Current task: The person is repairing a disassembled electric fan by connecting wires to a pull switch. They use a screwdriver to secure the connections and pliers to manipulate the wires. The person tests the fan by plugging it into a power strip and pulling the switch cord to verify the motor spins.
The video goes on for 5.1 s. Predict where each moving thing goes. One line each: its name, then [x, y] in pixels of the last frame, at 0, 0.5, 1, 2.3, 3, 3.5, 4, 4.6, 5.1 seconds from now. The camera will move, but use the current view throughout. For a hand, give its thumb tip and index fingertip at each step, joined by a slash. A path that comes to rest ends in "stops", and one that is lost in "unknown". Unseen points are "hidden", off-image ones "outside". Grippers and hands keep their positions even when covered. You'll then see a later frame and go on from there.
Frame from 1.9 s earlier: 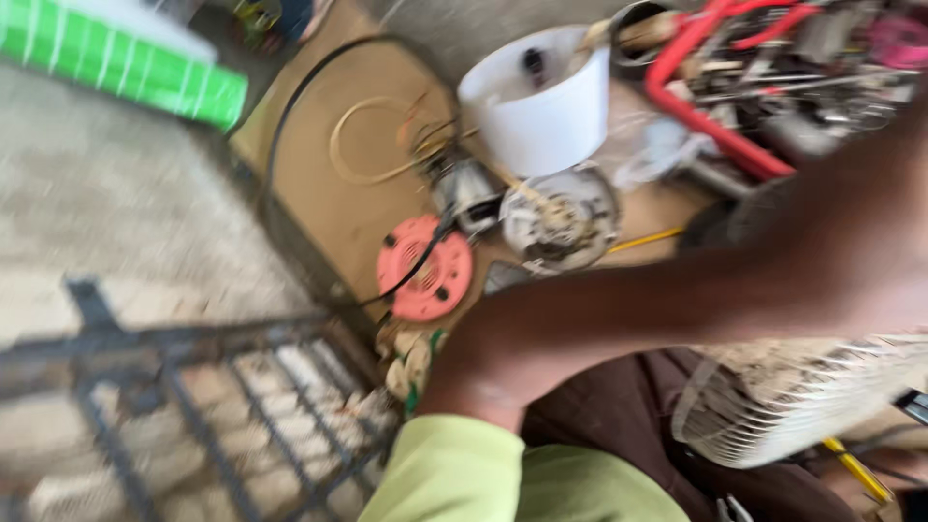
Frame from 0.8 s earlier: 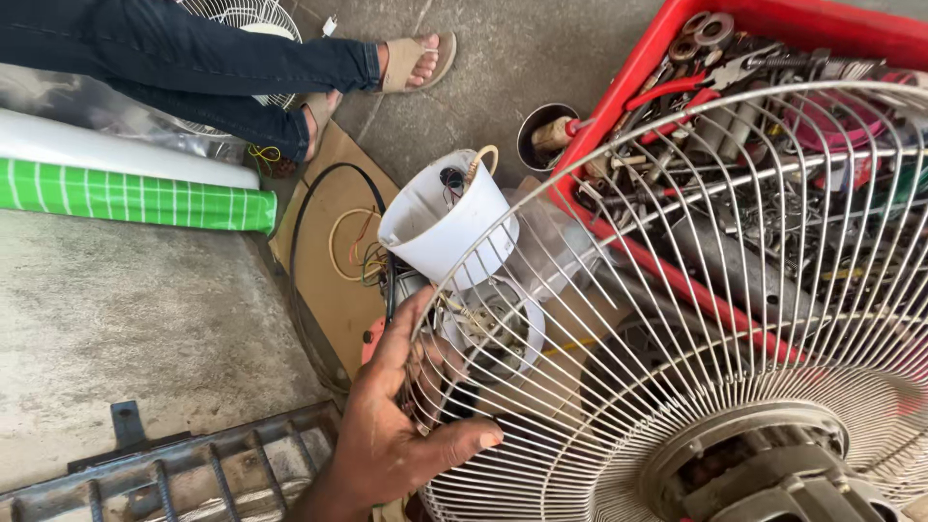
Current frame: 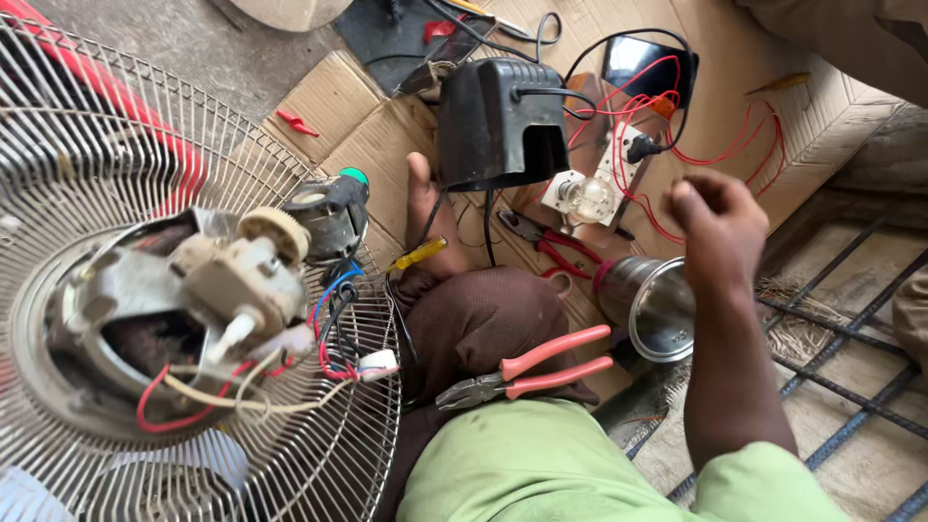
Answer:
electric fan with wire guard and exposed motor: [130, 319] [382, 295] [396, 346] [286, 386] [285, 412] outside stops
round white pull switch: [377, 365] [377, 365] [377, 365] [377, 365] [466, 437] outside outside outside outside
left hand: [310, 454]/[161, 378] [288, 453]/[70, 426] [259, 486]/outside outside outside outside outside/[497, 515] outside [495, 511]/[462, 468]
right hand: [673, 189]/[678, 178] [773, 332]/[788, 339] [848, 362]/[862, 377] [498, 392]/[501, 357] [471, 425]/[477, 385] [540, 456]/[504, 440] [558, 477]/[521, 460] [549, 482]/[518, 459] [543, 466]/[515, 427]

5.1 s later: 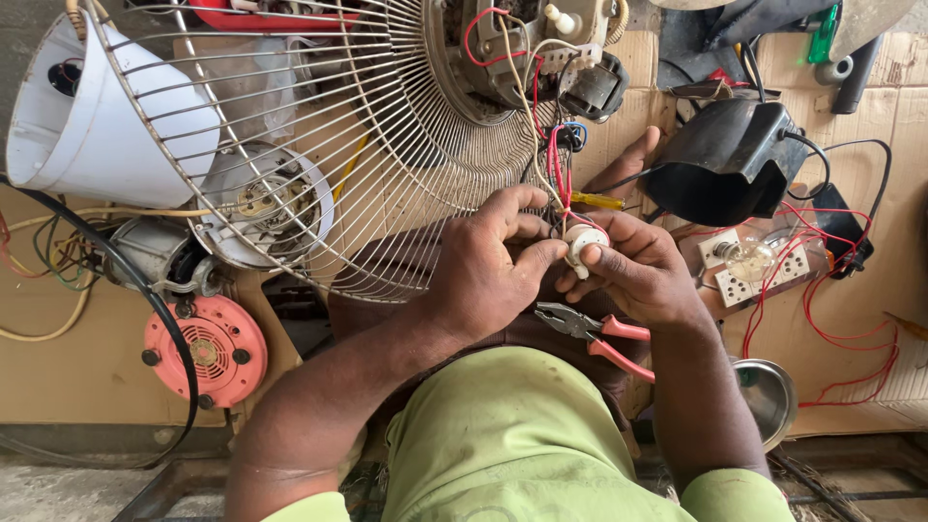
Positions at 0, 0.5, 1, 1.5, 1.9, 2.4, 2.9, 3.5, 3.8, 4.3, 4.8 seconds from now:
electric fan with wire guard and exposed motor: [413, 80] [413, 80] [413, 80] [413, 80] [423, 36] [444, 13] [451, 1] [463, 46] [517, 29] outside outside
yellow-handled screwdriver: [597, 202] [597, 202] [597, 202] [597, 202] [597, 202] [590, 200] [622, 216] [755, 128] outside [727, 77] [692, 97]
round white pull switch: [584, 245] [582, 240] [565, 235] [515, 233] [557, 226] stops
left hand: [560, 243]/[544, 198] [562, 235]/[539, 209] [546, 236]/[527, 197] [510, 130]/[479, 78] [605, 79]/outside [545, 80]/outside [576, 102]/outside [305, 18]/outside [402, 18]/outside [485, 78]/outside [494, 71]/outside
right hand: [594, 247]/[572, 219] [593, 244]/[569, 217] [578, 236]/[554, 207] [524, 261]/[511, 220] [530, 283]/[521, 234] [602, 211]/[604, 189] [650, 222]/[656, 224] [760, 179]/[777, 143] outside [738, 137]/[749, 100] [712, 141]/[719, 110]

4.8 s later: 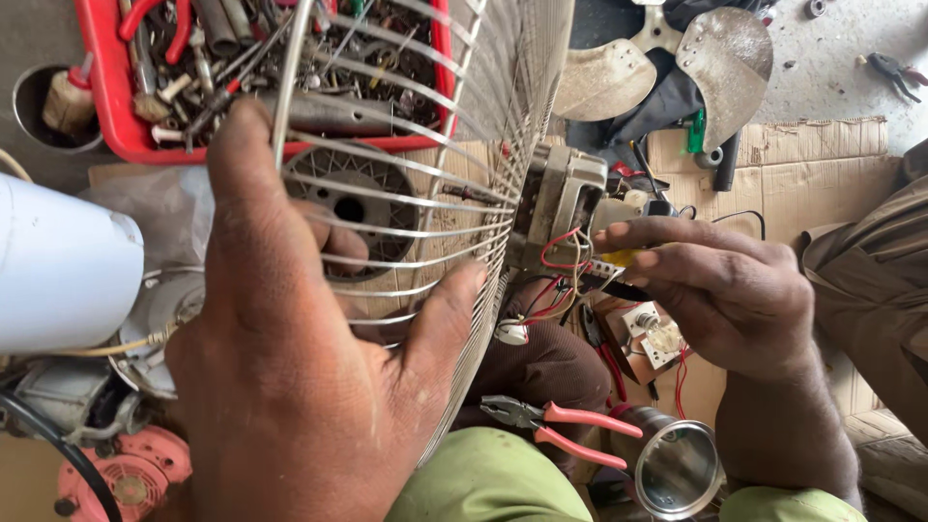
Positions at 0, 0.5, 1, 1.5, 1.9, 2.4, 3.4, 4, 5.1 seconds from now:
electric fan with wire guard and exposed motor: [486, 203] [493, 204] [496, 201] [496, 214] [498, 213] [516, 207] [482, 212] [488, 224] [493, 211]
left hand: [465, 276]/[240, 106] [479, 284]/[250, 109] [483, 279]/[259, 103] [481, 283]/[281, 106] [490, 268]/[293, 119] [508, 298]/[283, 112] [451, 276]/[250, 121] [456, 306]/[280, 168] [464, 300]/[243, 111]
right hand: [640, 280]/[642, 262] [640, 292]/[647, 264] [604, 329]/[612, 295] [633, 287]/[617, 277] [599, 296]/[585, 288] [627, 269]/[599, 277] [586, 271]/[577, 259] [566, 306]/[556, 295] [577, 291]/[572, 284]

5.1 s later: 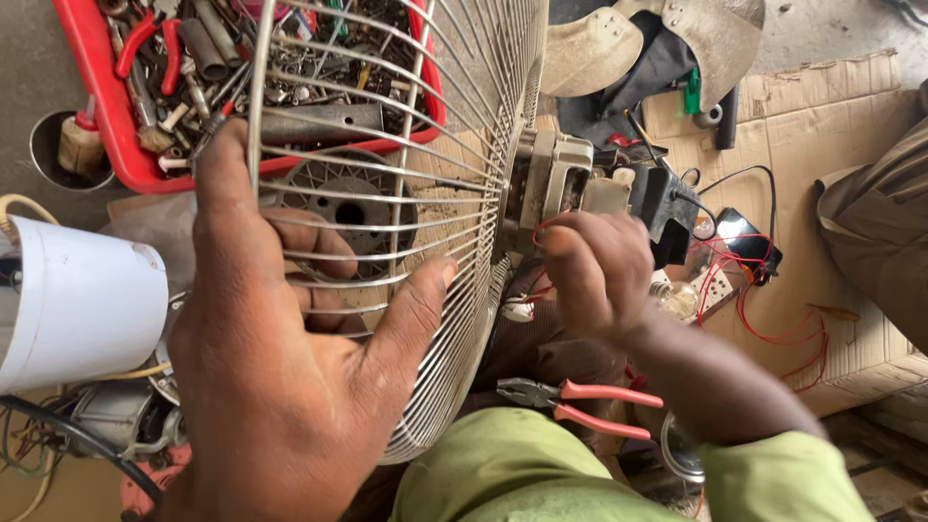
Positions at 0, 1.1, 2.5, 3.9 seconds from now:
electric fan with wire guard and exposed motor: [471, 196] [439, 219] [491, 203] [468, 233]
left hand: [435, 267]/[229, 125] [395, 270]/[204, 147] [474, 277]/[326, 141] [450, 286]/[301, 152]
right hand: [553, 259]/[553, 254] [542, 254]/[527, 239] [622, 270]/[596, 279] [606, 250]/[595, 236]

